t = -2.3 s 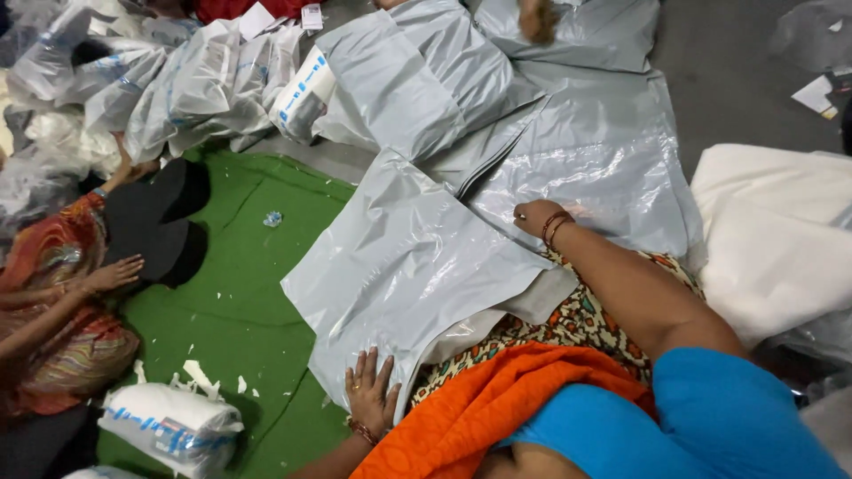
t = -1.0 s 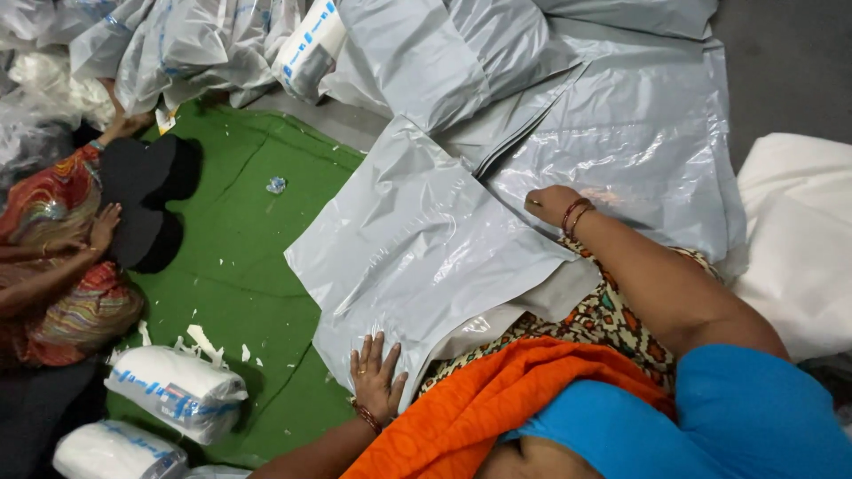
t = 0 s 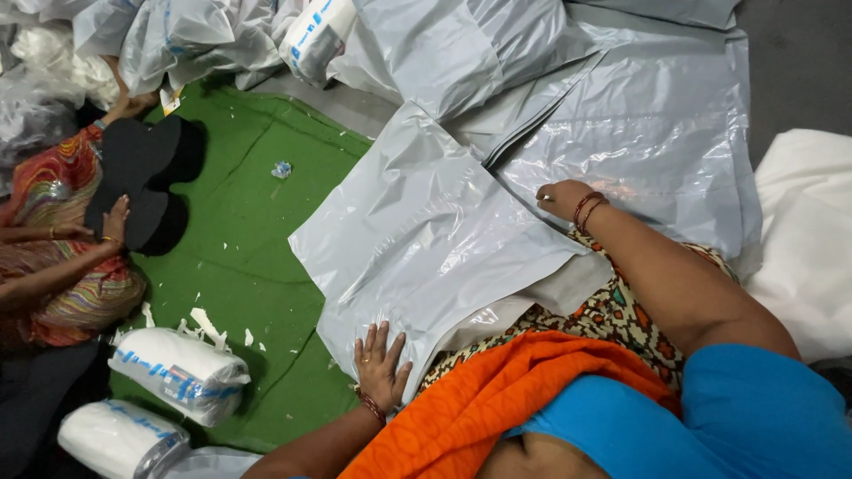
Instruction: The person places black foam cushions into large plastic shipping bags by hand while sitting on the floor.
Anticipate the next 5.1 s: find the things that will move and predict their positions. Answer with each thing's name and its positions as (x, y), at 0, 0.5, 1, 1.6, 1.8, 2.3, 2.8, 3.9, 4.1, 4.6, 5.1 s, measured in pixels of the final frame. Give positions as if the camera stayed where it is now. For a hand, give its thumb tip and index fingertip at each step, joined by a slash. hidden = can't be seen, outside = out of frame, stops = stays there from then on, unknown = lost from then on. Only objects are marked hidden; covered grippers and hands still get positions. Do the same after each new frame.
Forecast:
right hand: (540, 205)/(540, 199) (551, 192)/(544, 189) (541, 195)/(543, 190) (545, 197)/(546, 193) (548, 200)/(545, 197) (550, 205)/(552, 196) (643, 211)/(794, 212) (532, 206)/(539, 206) (531, 216)/(535, 212) stops

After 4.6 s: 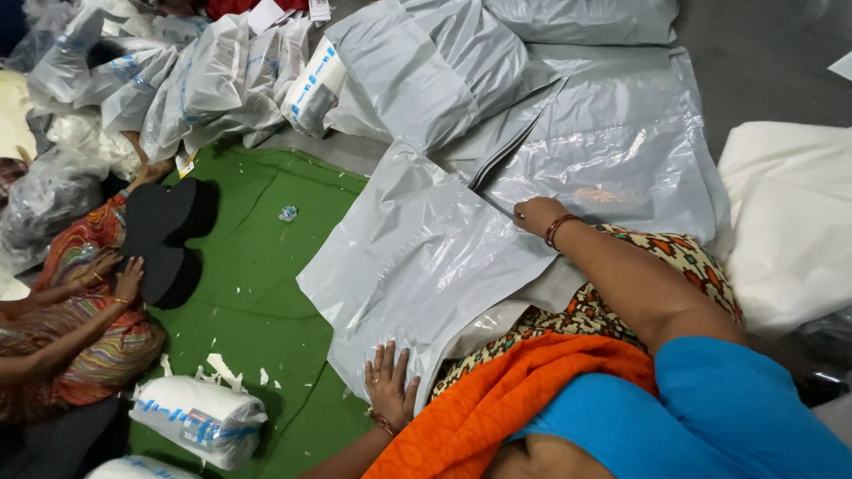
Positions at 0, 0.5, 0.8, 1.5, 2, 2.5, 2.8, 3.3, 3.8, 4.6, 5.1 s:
grey plastic shipping bag: (413, 262) (410, 258) (410, 258) (404, 246) (402, 245) (400, 244) (401, 245) (402, 244) (401, 244) (400, 266) (396, 267)
left hand: (416, 377)/(406, 349) (415, 375)/(404, 347) (414, 375)/(402, 347) (411, 372)/(400, 345) (410, 369)/(399, 342) (410, 371)/(399, 344) (410, 370)/(399, 343) (410, 369)/(400, 343) (410, 369)/(400, 342) (400, 375)/(387, 349) (408, 384)/(396, 357)

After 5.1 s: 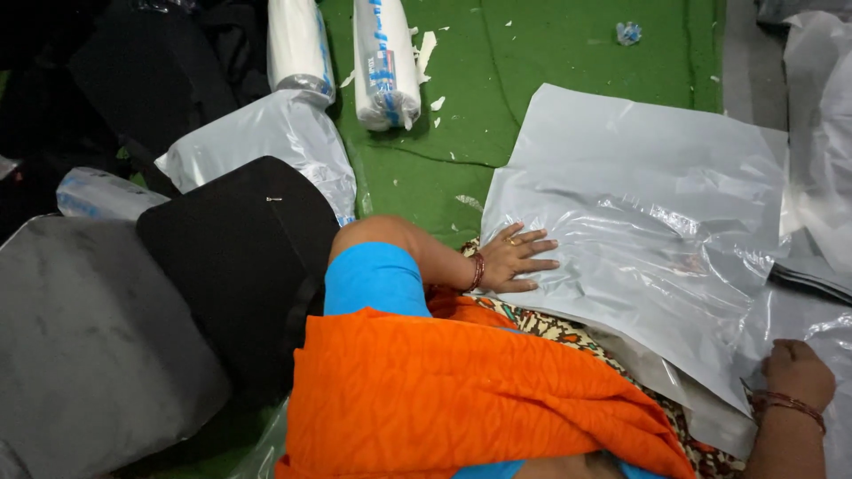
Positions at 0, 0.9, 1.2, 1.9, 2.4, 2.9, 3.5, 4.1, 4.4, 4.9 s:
grey plastic shipping bag: (642, 220) (643, 221) (650, 220) (640, 219) (637, 222) (647, 225) (650, 225) (663, 220) stops
right hand: (779, 348)/(776, 348) (754, 346)/(766, 347) (768, 341)/(790, 345) (743, 347)/(759, 332) (743, 346)/(755, 331) (750, 341)/(757, 325) stops

